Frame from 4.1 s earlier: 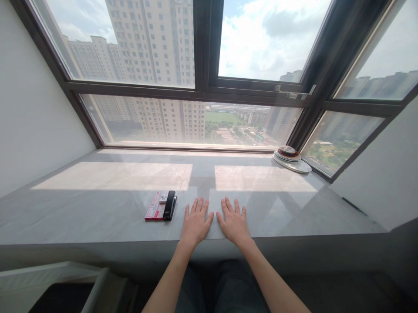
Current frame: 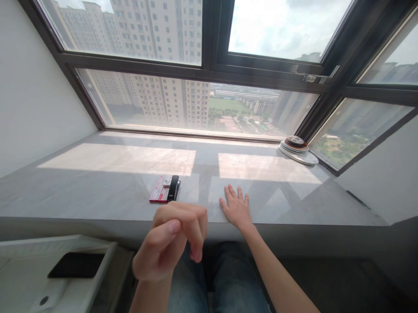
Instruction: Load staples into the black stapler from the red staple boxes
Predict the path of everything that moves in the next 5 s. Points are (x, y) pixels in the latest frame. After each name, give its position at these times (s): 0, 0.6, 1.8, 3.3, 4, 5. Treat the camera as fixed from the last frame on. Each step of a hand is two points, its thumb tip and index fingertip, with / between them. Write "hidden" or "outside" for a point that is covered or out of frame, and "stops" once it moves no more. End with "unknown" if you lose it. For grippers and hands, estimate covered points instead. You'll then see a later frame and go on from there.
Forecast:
black stapler: (174, 189) (174, 189) (226, 188) stops
red staple box: (163, 195) (163, 195) (163, 195) (223, 204) (226, 206) (227, 207)
left hand: (200, 209)/(215, 219) (211, 203)/(215, 191) (211, 201)/(213, 193) (220, 210)/(218, 202) (218, 210)/(218, 202) (222, 214)/(221, 201)
right hand: (222, 199)/(226, 187) (189, 188)/(197, 177) (244, 177)/(238, 175) (231, 201)/(233, 207) (234, 201)/(235, 201) (235, 213)/(233, 205)

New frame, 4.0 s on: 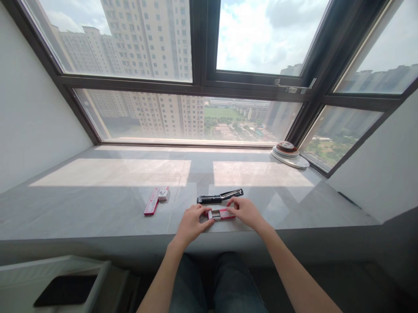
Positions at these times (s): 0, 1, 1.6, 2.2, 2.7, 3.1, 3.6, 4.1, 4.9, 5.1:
black stapler: (220, 197) (220, 197) (219, 199) (219, 202) (220, 202) (209, 203) (229, 200) (220, 209) stops
red staple box: (221, 215) (222, 216) (220, 216) (220, 216) (220, 216) (220, 216) (225, 218) (207, 214) (211, 221) (211, 221)
red staple box: (151, 207) (151, 207) (151, 207) (151, 207) (151, 207) (151, 207) (151, 207) (151, 207) (155, 211) (167, 215)
left hand: (213, 220)/(213, 211) (217, 223)/(216, 210) (207, 207)/(205, 202) (208, 210)/(205, 205) (208, 210)/(205, 204) (208, 210)/(205, 207) (215, 222)/(232, 219) (207, 223)/(207, 200) (159, 212)/(155, 204) (171, 221)/(168, 207)
right hand: (229, 209)/(229, 209) (230, 221)/(228, 214) (214, 204)/(212, 203) (212, 206)/(212, 205) (232, 195)/(230, 193) (213, 206)/(213, 201) (228, 199)/(230, 195) (221, 206)/(218, 202) stops

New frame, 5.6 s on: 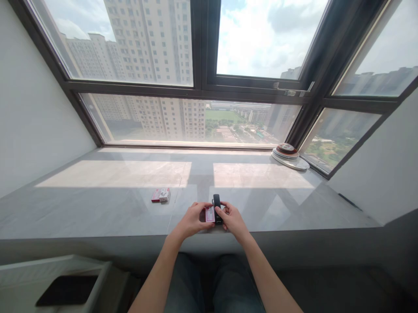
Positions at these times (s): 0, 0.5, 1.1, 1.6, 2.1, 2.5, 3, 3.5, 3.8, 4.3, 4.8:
black stapler: (217, 209) (217, 208) (217, 209) (217, 208) (217, 207) (219, 206) (269, 197) (278, 197) stops
red staple box: (210, 221) (210, 221) (210, 221) (210, 221) (210, 219) (213, 219) (266, 207) (273, 207) stops
red staple box: (210, 214) (209, 216) (209, 216) (209, 216) (210, 217) (213, 217) (266, 205) (273, 204) stops
red staple box: (156, 196) (154, 195) (186, 213) (210, 212) (210, 211) (212, 210) (265, 201) (272, 200) stops
small white box: (165, 196) (165, 196) (165, 196) (165, 196) (194, 197) (209, 199) (259, 191) (266, 191) stops
left hand: (214, 225)/(214, 206) (158, 191)/(161, 185) (189, 219)/(186, 206) (196, 202)/(193, 195) (194, 193)/(194, 195) (210, 200)/(211, 199) (261, 191)/(255, 190) (258, 192)/(252, 189) (221, 206)/(221, 199) (203, 211)/(202, 199) (203, 211)/(202, 199)
right hand: (219, 207)/(219, 203) (219, 207)/(219, 203) (219, 207)/(218, 204) (221, 208)/(223, 203) (212, 224)/(214, 211) (216, 223)/(216, 212) (268, 213)/(265, 207) (282, 207)/(288, 194) (241, 212)/(240, 202) (224, 208)/(228, 196) (225, 208)/(228, 196)

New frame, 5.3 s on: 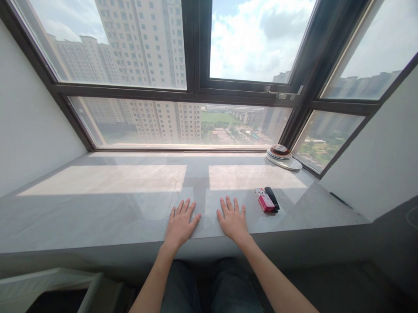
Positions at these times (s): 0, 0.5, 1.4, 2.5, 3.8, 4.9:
black stapler: (272, 199) (272, 199) (272, 199) (272, 199) (222, 206) (222, 207)
red staple box: (266, 209) (266, 209) (266, 209) (266, 209) (193, 211) hidden
red staple box: (266, 206) (266, 206) (266, 206) (266, 206) (192, 208) (172, 201)
red staple box: (266, 202) (266, 202) (266, 202) (266, 202) (192, 204) (160, 218)
small white box: (259, 192) (259, 192) (259, 192) (259, 192) (196, 195) (214, 191)

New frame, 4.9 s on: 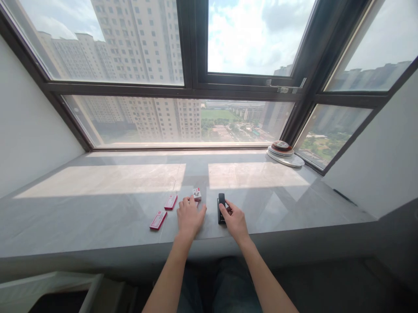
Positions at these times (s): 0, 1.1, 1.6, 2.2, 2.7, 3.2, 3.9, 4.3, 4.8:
black stapler: (222, 208) (213, 204) (219, 203) (219, 203) (218, 198) (215, 202) (216, 201) (203, 202) (207, 203)
red staple box: hidden (200, 226) (208, 222) (207, 219) (201, 219) (207, 218) (208, 218) (209, 218) (171, 220)
left hand: (204, 205)/(197, 196) (206, 227)/(204, 211) (204, 228)/(202, 219) (202, 223)/(201, 213) (202, 223)/(200, 216) (200, 226)/(196, 217) (213, 221)/(206, 211) (212, 222)/(207, 212) (176, 221)/(172, 221)
right hand: (223, 205)/(224, 202) (221, 191)/(219, 189) (219, 215)/(221, 222) (213, 210)/(213, 206) (200, 207)/(199, 208) (218, 213)/(219, 215) (226, 193)/(229, 187) (202, 204)/(204, 199) (207, 204)/(210, 199)

